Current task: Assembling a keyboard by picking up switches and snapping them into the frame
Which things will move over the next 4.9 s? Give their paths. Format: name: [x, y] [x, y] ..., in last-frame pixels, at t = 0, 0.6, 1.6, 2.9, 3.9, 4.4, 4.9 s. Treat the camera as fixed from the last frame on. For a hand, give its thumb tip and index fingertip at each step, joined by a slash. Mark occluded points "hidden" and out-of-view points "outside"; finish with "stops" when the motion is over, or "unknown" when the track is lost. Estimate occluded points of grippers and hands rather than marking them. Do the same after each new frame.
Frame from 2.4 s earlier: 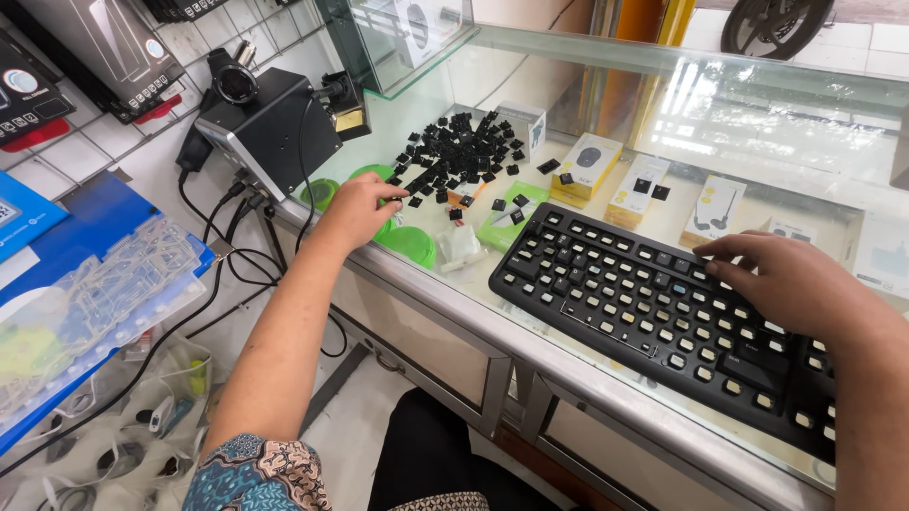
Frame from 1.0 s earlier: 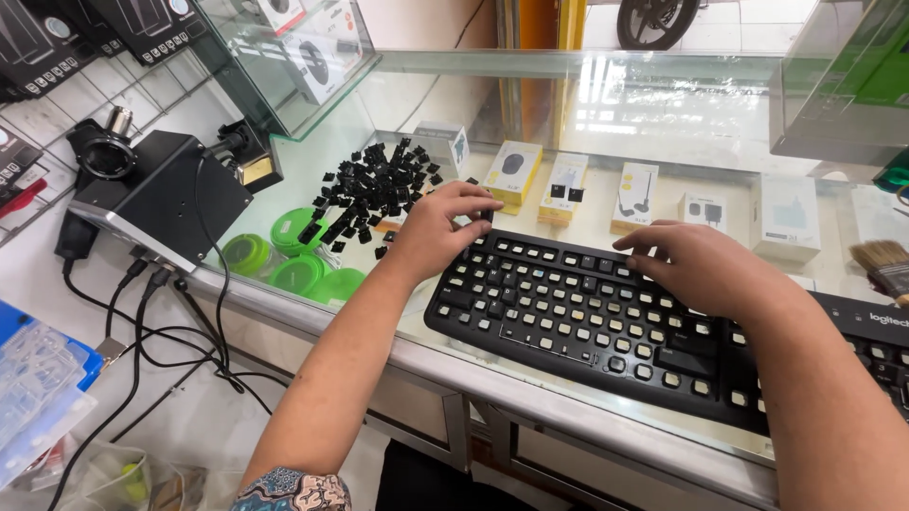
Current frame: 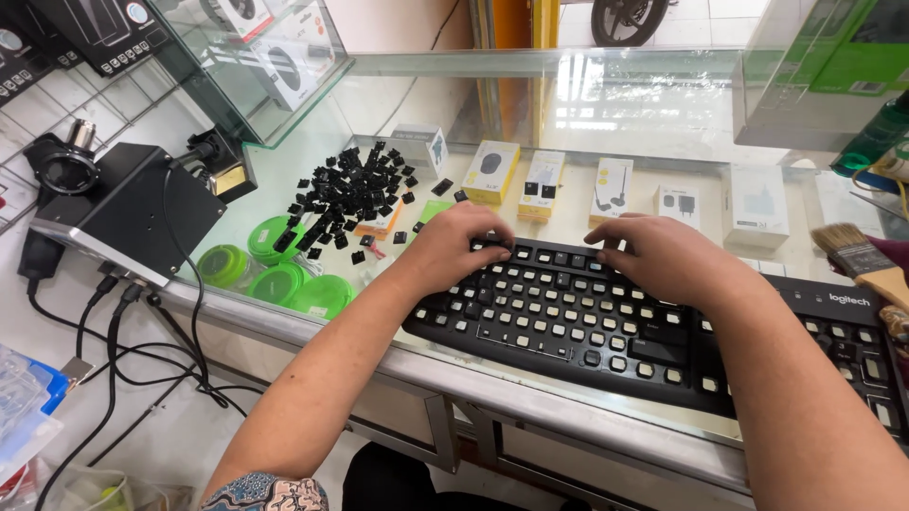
left hand: [511, 254]/[511, 242] [504, 251]/[505, 253] [506, 248]/[507, 247] [501, 257]/[497, 255] [506, 256]/[508, 255] [323, 228]/[339, 224] [371, 237]/[382, 229]

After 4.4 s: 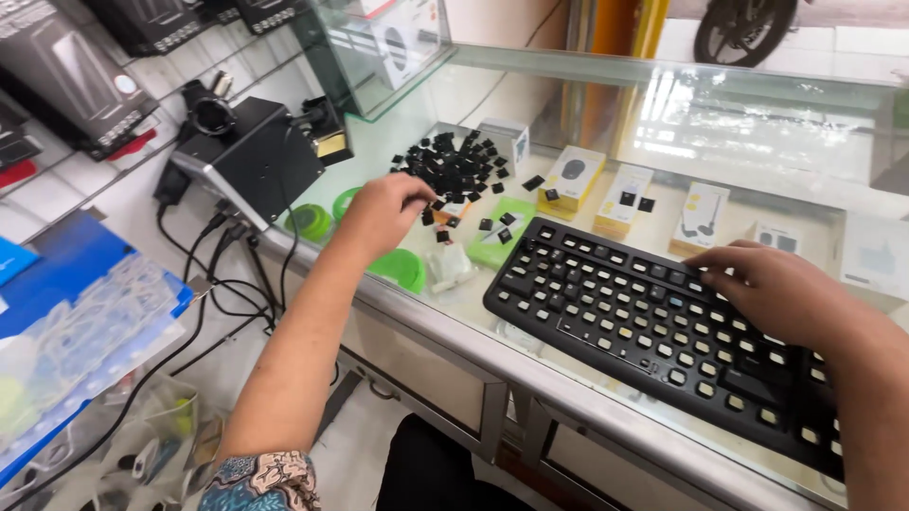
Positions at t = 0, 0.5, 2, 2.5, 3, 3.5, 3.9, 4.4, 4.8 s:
small black keycap: hidden hidden hidden hidden hidden hidden [391, 198] [400, 196] [543, 248]
left hand: [419, 201]/[433, 200] [457, 219]/[468, 213] [414, 232]/[423, 233] [380, 210]/[389, 200] [400, 204]/[400, 204] [388, 204]/[401, 181] [390, 201]/[397, 193] [407, 205]/[399, 194] [534, 255]/[551, 237]

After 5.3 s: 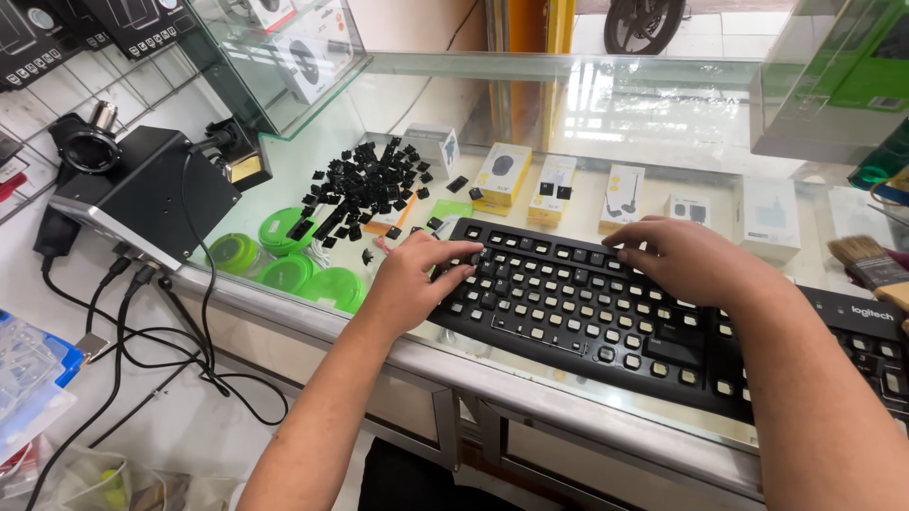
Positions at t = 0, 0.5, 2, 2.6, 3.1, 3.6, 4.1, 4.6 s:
small black keycap: [477, 258] [517, 267] [539, 276] hidden hidden hidden hidden hidden
left hand: [469, 271]/[479, 246] [510, 278]/[523, 261] [533, 282]/[529, 285] [470, 282]/[484, 258] [332, 251]/[336, 235] [317, 242]/[331, 240] [320, 260]/[344, 234] [355, 265]/[368, 248]

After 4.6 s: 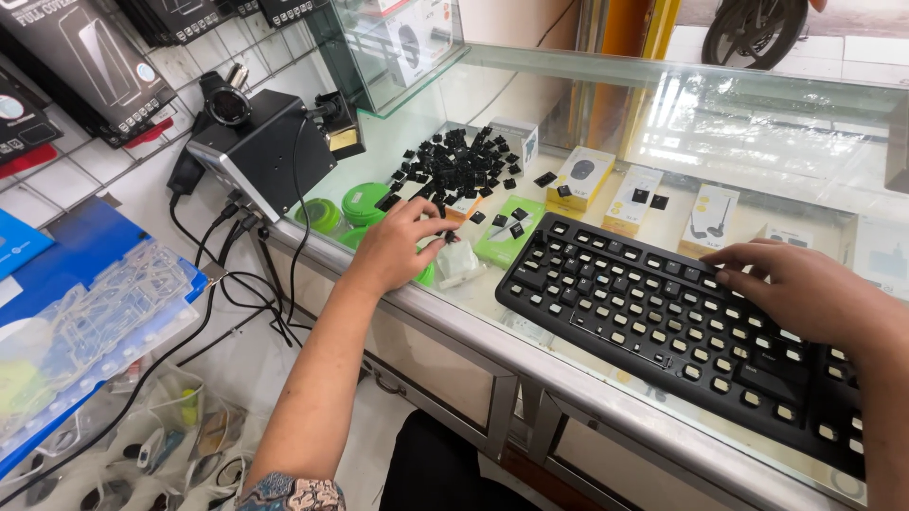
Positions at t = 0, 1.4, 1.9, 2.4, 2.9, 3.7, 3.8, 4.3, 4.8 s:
long black spacebar keycap: [425, 190] [405, 176] [581, 230] [647, 276] [613, 302] [619, 339] stops
left hand: [440, 242]/[455, 228] [370, 184]/[374, 197] [527, 265]/[534, 259] [623, 339]/[620, 319] [573, 309]/[600, 258] [575, 317]/[587, 310] [574, 317]/[586, 311] [573, 321]/[582, 317] [576, 317]/[581, 323]
right hand: [723, 272]/[704, 269] [717, 275]/[700, 269] [682, 260]/[670, 268] [644, 310]/[622, 272] [650, 334]/[639, 302] [669, 357]/[657, 334] [662, 364]/[658, 339] [664, 366]/[653, 346] [661, 366]/[650, 358]

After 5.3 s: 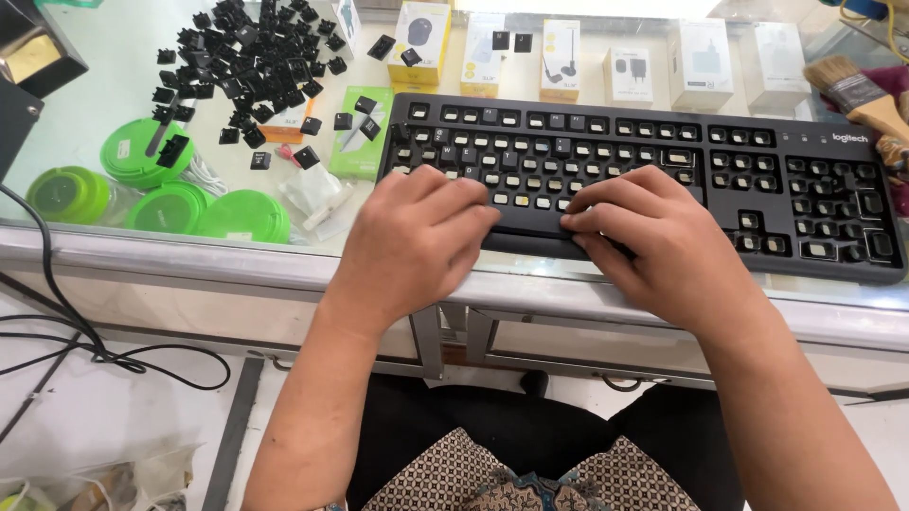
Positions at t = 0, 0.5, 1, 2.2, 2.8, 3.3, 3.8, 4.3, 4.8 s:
left hand: [482, 219]/[490, 219] [508, 219]/[511, 223] [510, 217]/[501, 244] [214, 138]/[196, 117] [227, 142]/[219, 126] [186, 131]/[221, 119] [195, 135]/[212, 116] [197, 134]/[219, 127] [161, 151]/[151, 144]
right hand: [575, 232]/[567, 228] [574, 227]/[542, 221] [552, 231]/[539, 224] [553, 161]/[510, 159] [548, 156]/[514, 139] [569, 121]/[538, 112] [576, 118]/[546, 106] stops

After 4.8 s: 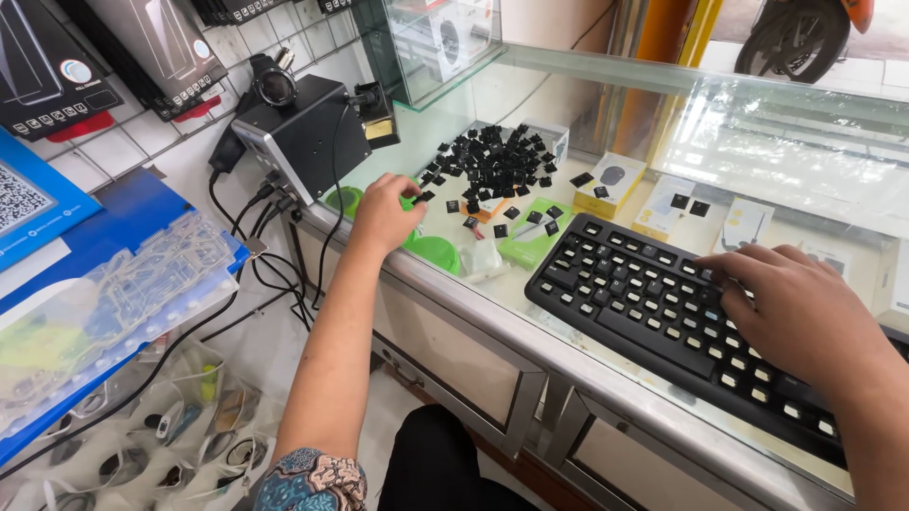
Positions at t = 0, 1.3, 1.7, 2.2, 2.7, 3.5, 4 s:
wide black backspace keycap: [423, 197] [416, 199] [772, 299] [855, 342] [842, 351] [833, 354] [835, 356]
left hand: [423, 204]/[419, 198] [429, 203]/[420, 198] [779, 315]/[791, 302] [849, 345]/[852, 337] [817, 348]/[827, 342] [807, 341]/[809, 347] [807, 341]/[808, 353]
right hand: [726, 286]/[704, 266] [908, 250]/[856, 222] [858, 344]/[828, 310] [870, 365]/[860, 346] [859, 367]/[871, 359] [857, 360]/[876, 367] [856, 365]/[871, 371]

